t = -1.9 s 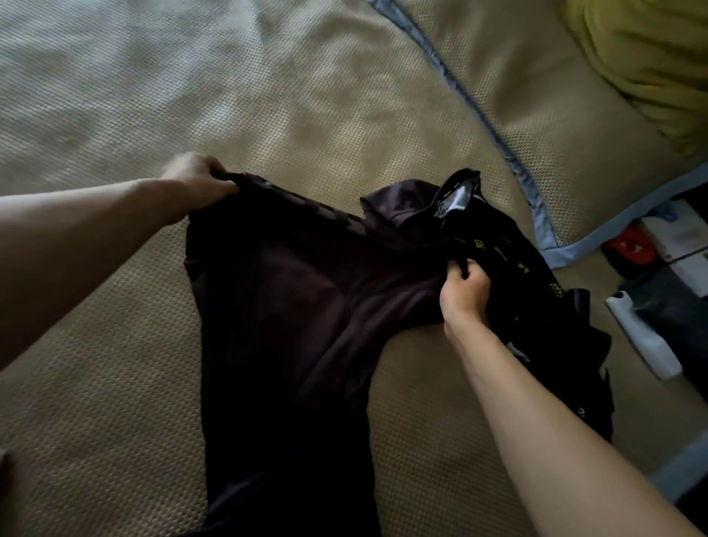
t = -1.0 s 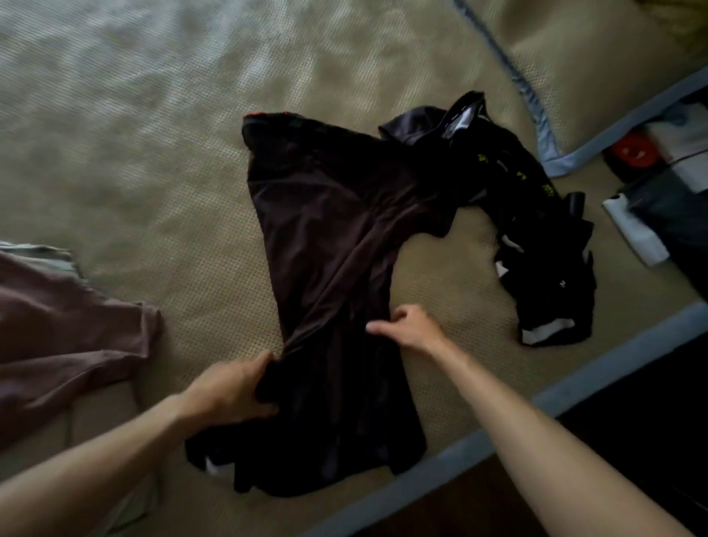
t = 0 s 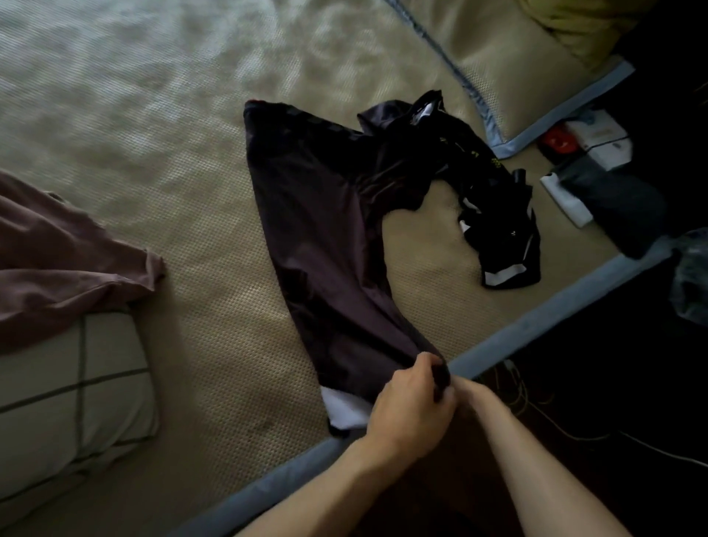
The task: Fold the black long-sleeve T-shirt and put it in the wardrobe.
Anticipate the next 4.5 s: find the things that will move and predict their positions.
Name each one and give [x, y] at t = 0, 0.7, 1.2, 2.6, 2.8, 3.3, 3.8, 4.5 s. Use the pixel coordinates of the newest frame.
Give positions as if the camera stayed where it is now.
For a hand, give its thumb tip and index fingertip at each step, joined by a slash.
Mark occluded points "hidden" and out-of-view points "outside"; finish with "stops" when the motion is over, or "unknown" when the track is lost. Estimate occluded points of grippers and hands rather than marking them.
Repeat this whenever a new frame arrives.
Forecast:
black long-sleeve T-shirt with red collar trim: [330, 260] [336, 273] [335, 283] [322, 224] [319, 225] [304, 156] [323, 261] [323, 256]
left hand: [449, 380]/[439, 355] [339, 467]/[329, 458] [326, 415]/[311, 408] [249, 138]/[234, 137] [267, 127]/[252, 131] [248, 18]/outside [263, 336]/[276, 326] [281, 204]/[286, 194]
right hand: [428, 381]/[420, 376] [404, 392]/[402, 385] [389, 365]/[414, 363] [309, 180]/[316, 156] [344, 150]/[359, 158] [331, 66]/[332, 52] [391, 291]/[374, 281] [367, 205]/[367, 198]

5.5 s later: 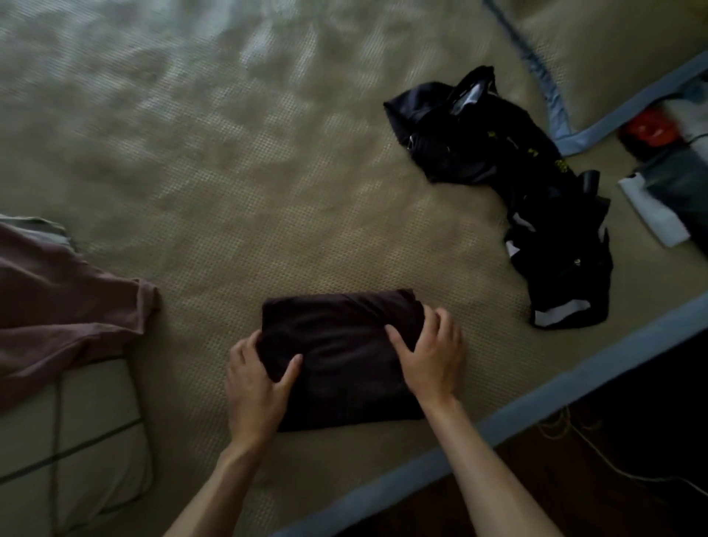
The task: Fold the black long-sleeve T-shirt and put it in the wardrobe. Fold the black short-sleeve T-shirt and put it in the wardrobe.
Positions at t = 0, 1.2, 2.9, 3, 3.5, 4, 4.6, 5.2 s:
black short-sleeve jersey with yellow chevron: [531, 188] [531, 188] [531, 188] [531, 188] [531, 188] [531, 188] [531, 188] [531, 172]

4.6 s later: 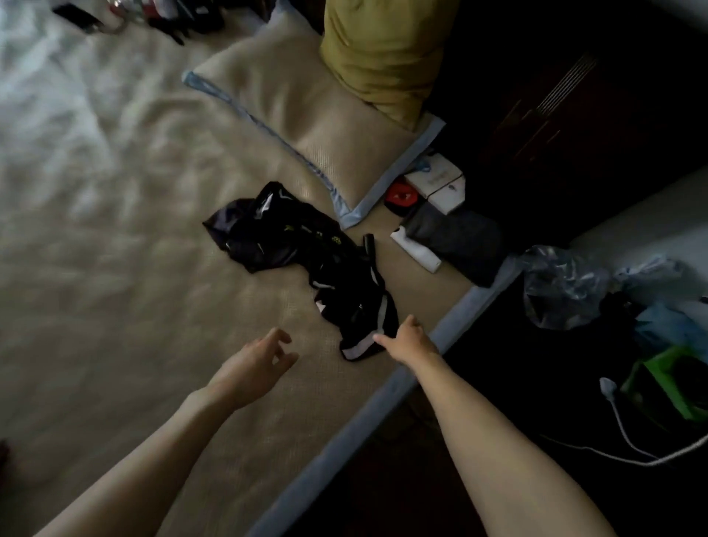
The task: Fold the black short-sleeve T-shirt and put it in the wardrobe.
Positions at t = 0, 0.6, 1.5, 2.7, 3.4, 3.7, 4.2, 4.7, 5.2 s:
black short-sleeve jersey with yellow chevron: [326, 260] [312, 251] [78, 393] outside hidden hidden hidden hidden outside
left hand: [297, 354]/[293, 343] [265, 353]/[263, 347] unknown
right hand: [377, 333]/[413, 319] [340, 304]/[343, 305] unknown

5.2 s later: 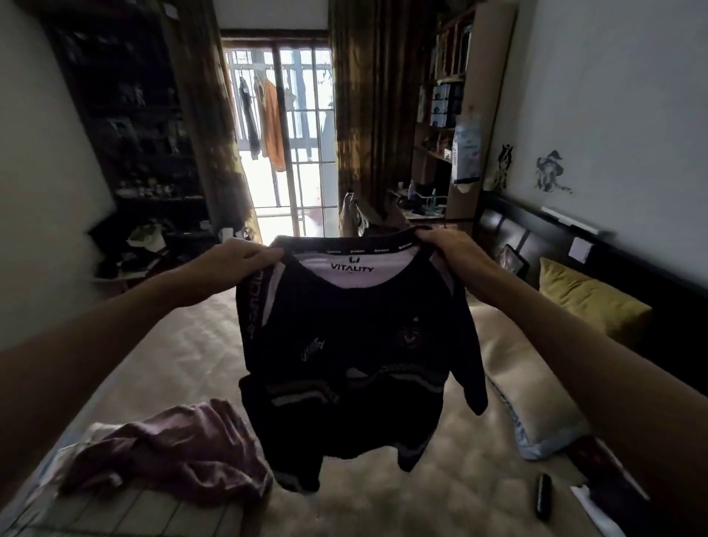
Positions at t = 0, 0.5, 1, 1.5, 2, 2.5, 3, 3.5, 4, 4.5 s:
black short-sleeve jersey with yellow chevron: [352, 365] [281, 516] outside [345, 524] [347, 487] [348, 463] [361, 462] [360, 469] [354, 491] [344, 463]
right hand: [419, 235]/[409, 246] [448, 293]/[428, 312] [411, 413]/[404, 423] [375, 449]/[375, 455] [373, 396]/[380, 402] [402, 415]/[408, 422] [438, 430]/[448, 437] [464, 443]/[476, 441] [357, 446]/[358, 443] [280, 438]/[285, 417]

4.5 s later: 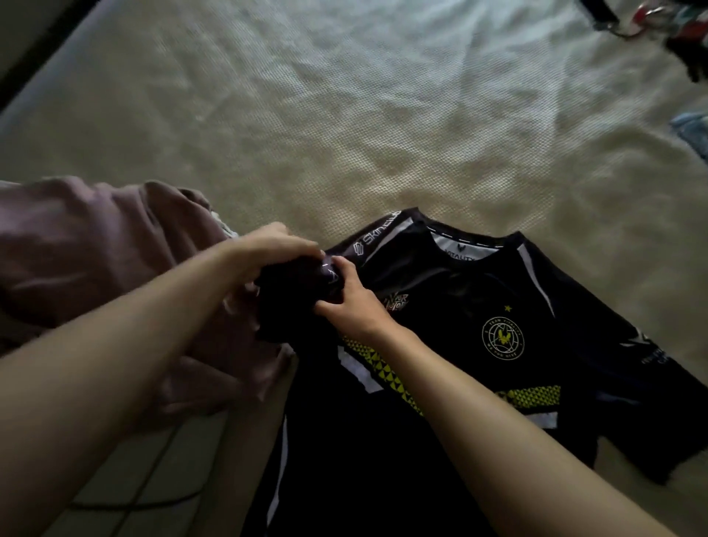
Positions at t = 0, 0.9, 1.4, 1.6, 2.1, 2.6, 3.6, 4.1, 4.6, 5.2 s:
black short-sleeve jersey with yellow chevron: [442, 404] [424, 470] [413, 454] [416, 449] [429, 424] [440, 413] [498, 423] [515, 408] [519, 453] outside
left hand: [323, 258]/[310, 268] outside/[265, 524] unknown
right hand: [312, 304]/[330, 258] outside outside unknown

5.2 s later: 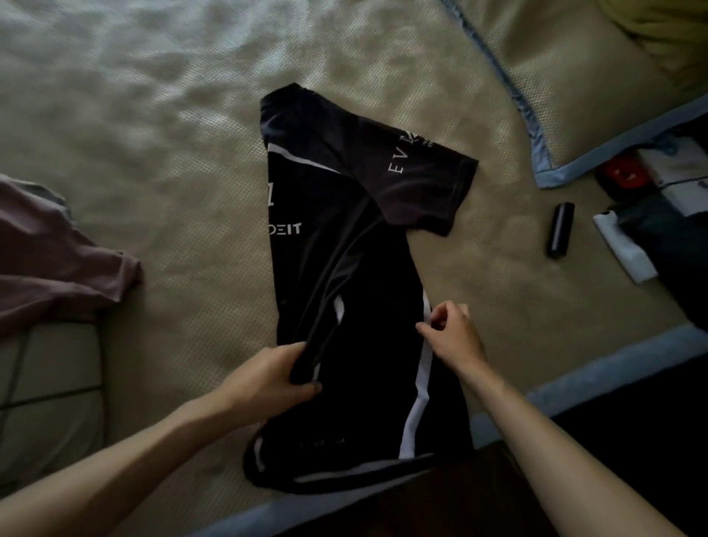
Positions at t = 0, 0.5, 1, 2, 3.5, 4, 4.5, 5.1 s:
black short-sleeve jersey with yellow chevron: [354, 293] [351, 297] [360, 294] [365, 272] [352, 225] [348, 232] [358, 237] [347, 239]
left hand: [322, 388]/[321, 373] [448, 474]/[444, 448] [309, 522]/[322, 489] [385, 214]/[380, 182] [317, 81]/[309, 87] [310, 89]/[303, 82] [414, 184]/[409, 160] [290, 121]/[282, 131]
right hand: [418, 323]/[431, 322] [421, 372]/[420, 371] [436, 399]/[440, 401] [434, 225]/[421, 233] [463, 164]/[464, 190] [468, 142]/[473, 155] [447, 156]/[449, 152] [382, 136]/[391, 150]

